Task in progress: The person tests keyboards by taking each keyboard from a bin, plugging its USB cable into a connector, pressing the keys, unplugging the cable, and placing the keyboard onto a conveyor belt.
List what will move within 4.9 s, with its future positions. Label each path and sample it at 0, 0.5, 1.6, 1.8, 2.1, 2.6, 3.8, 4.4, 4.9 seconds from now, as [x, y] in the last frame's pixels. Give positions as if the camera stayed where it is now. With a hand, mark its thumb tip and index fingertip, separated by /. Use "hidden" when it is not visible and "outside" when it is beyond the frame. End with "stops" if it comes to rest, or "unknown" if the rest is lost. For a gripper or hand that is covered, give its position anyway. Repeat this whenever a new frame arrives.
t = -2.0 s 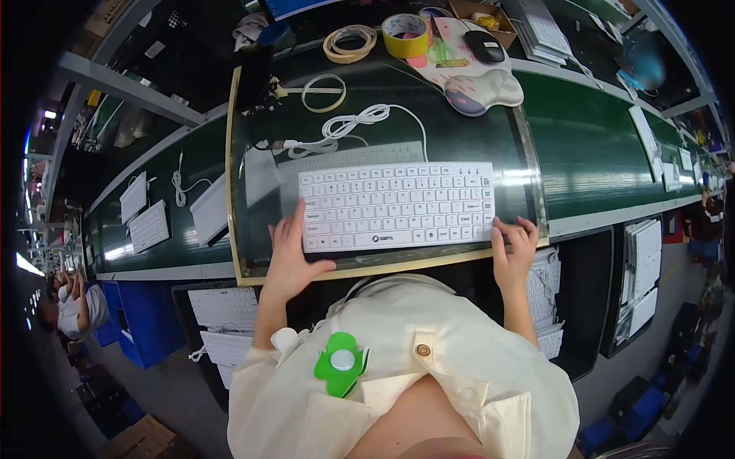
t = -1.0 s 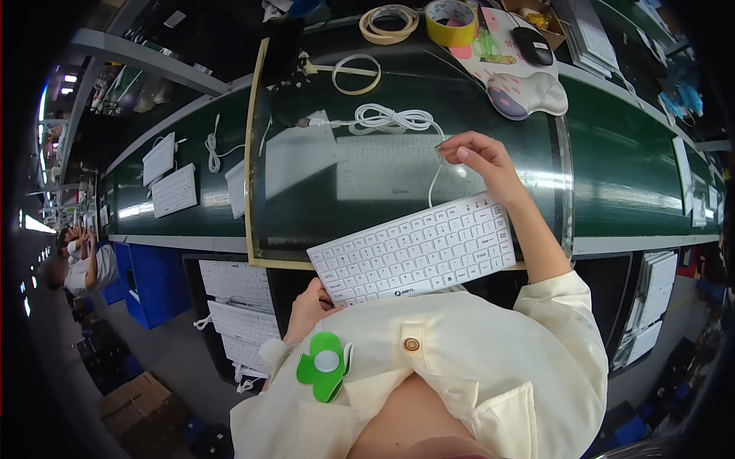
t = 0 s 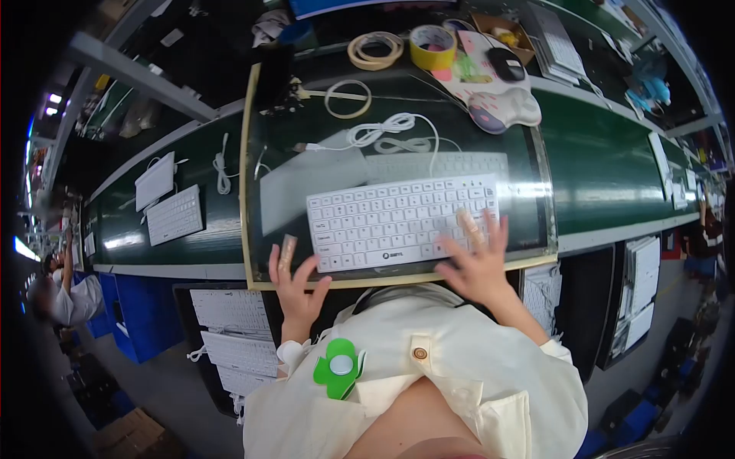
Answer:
white wired keyboard: [402, 223] [402, 223] [402, 223] [402, 223] [402, 223] [402, 223] [465, 216] [608, 201] [608, 201]
white wired keyboard: [436, 168] [436, 168] [436, 168] [436, 168] [436, 168] [436, 168] [591, 220] [559, 183] [399, 233]
left hand: [332, 278]/[318, 258] [449, 249]/[459, 228] [317, 282]/[313, 260] [419, 266]/[431, 243] [408, 267]/[419, 250] [318, 190]/[317, 170] [362, 244]/[353, 214] [444, 233]/[444, 170] [324, 258]/[313, 232]
right hand: [439, 266]/[445, 236] [447, 220]/[432, 195] [330, 269]/[312, 246] [452, 226]/[444, 206] [504, 204]/[510, 178] [486, 258]/[487, 245] [633, 250]/[629, 246] [602, 278]/[610, 254] [531, 151]/[540, 139]

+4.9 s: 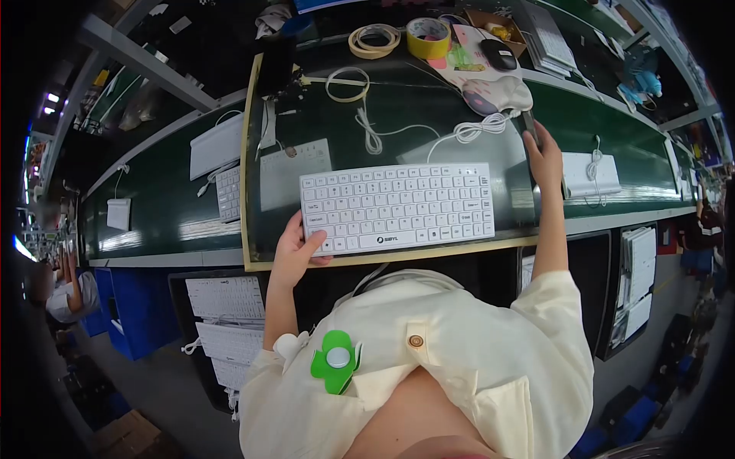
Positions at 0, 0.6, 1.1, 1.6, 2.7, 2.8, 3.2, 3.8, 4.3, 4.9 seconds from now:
dark USB socket connector: [289, 150] [303, 146] [313, 142] [318, 128] stops
left hand: [323, 235]/[312, 210] [296, 160]/[297, 139] [322, 153]/[307, 139] [315, 182]/[289, 144] [330, 260]/[318, 242] [331, 255]/[321, 245] [443, 229]/[451, 203] [348, 216]/[346, 198] [324, 253]/[319, 234] [413, 257]/[430, 253]
right hand: [524, 134]/[532, 123] [403, 117]/[404, 88] [336, 143]/[340, 137] [421, 174]/[430, 129] [439, 247]/[447, 222] [396, 260]/[399, 239] [437, 201]/[421, 180] [381, 224]/[372, 183] [343, 266]/[322, 222] [450, 216]/[454, 189]

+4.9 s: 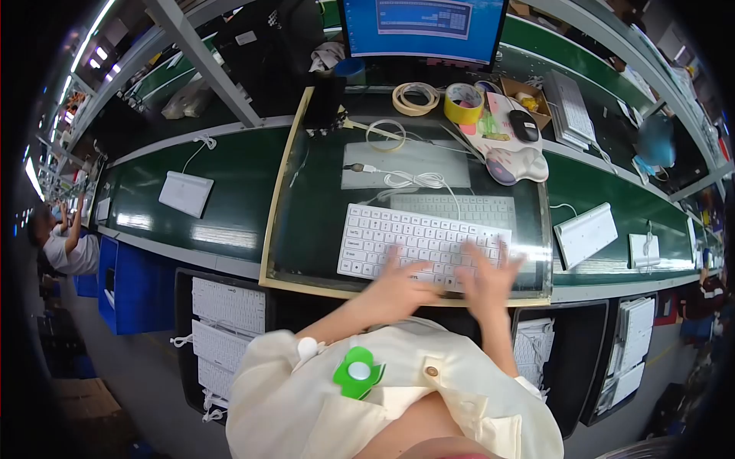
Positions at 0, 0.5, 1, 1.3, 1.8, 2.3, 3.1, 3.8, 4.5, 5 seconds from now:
white wired keyboard: [425, 247] [425, 247] [425, 247] [425, 247] [425, 247] [440, 252] [596, 248] stops
white wired keyboard: [454, 210] [454, 210] [454, 210] [454, 210] [512, 221] [578, 277] [612, 271] [415, 247] [424, 249] [424, 249]
dark USB socket connector: [357, 168] [357, 168] [357, 168] [357, 168] [357, 168] [357, 168] [357, 168] [357, 168] [357, 168] [370, 180]
left hand: [419, 301]/[434, 300] [478, 298]/[487, 298] [348, 266]/[349, 238] [356, 237]/[357, 218] [374, 166]/[374, 161] [366, 246]/[350, 205] [506, 246]/[524, 220] [350, 238]/[345, 210] [343, 187]/[342, 173] [367, 187]/[367, 174]
right hand: [458, 269]/[465, 246] [515, 274]/[523, 258] [498, 254]/[507, 238] [516, 297]/[515, 293] [549, 239]/[555, 241] [603, 319]/[601, 313] [607, 357]/[613, 340] [463, 179]/[448, 159] [387, 192]/[386, 181] [400, 179]/[401, 177]

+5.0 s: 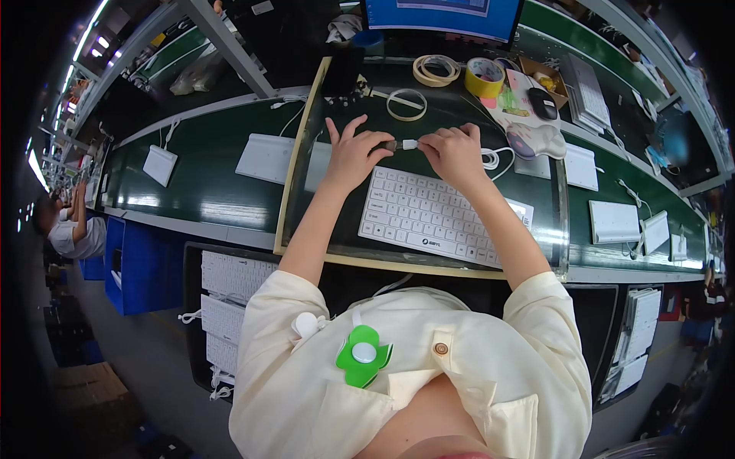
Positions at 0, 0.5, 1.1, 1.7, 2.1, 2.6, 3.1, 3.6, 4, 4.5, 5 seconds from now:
dark USB socket connector: [393, 146] [401, 140] [364, 144] [386, 140] [385, 147] [377, 139] stops
left hand: [390, 153]/[390, 141] [400, 149]/[400, 135] [366, 154]/[363, 141] [386, 148]/[383, 134] [385, 161]/[386, 143] [384, 227]/[373, 198] [387, 215]/[370, 168] [387, 241]/[379, 217] [371, 231]/[370, 222] [469, 252]/[482, 225] [388, 205]/[380, 183]
right hand: [424, 146]/[425, 144] [433, 161]/[433, 155] [390, 159]/[392, 154] [414, 146]/[410, 140] [427, 183]/[417, 161] [527, 232]/[542, 219] [523, 253]/[530, 246] [516, 237]/[532, 217] [393, 248]/[386, 224] [532, 204]/[538, 186] [484, 219]/[485, 198]

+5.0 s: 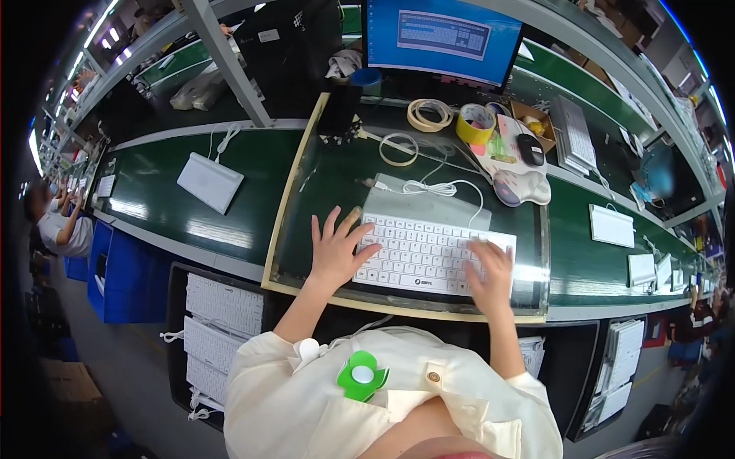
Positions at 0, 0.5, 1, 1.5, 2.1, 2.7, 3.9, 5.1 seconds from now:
left hand: [376, 249]/[369, 227] [377, 243]/[374, 219] [377, 244]/[372, 221] [372, 217]/[378, 200] [371, 233]/[372, 218] [382, 293]/[390, 267] [360, 285]/[378, 278] [368, 216]/[361, 196]
right hand: [467, 265]/[469, 246] [522, 276]/[524, 265] [525, 273]/[524, 262] [409, 267]/[406, 234] [405, 276]/[399, 259] [463, 270]/[464, 253] [507, 249]/[523, 228] [481, 287]/[497, 262]

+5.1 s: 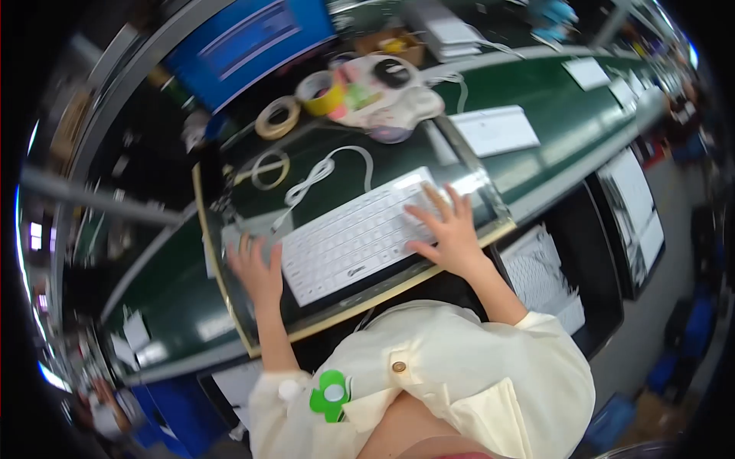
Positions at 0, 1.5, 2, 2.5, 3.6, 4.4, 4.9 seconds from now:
white wired keyboard: hidden [566, 327] [564, 325] [572, 324] [465, 219] [325, 284] [334, 273]
left hand: [277, 249]/[259, 238] [479, 428]/[469, 403] [509, 449]/[494, 419] outside [348, 281]/[377, 265] [283, 318]/[252, 289] [277, 301]/[255, 279]
right hand: [411, 243]/[408, 210] [543, 310]/[548, 307] [538, 327]/[547, 321] [554, 331]/[573, 322] [482, 217]/[454, 191] [330, 180]/[328, 164] [293, 194]/[276, 196]

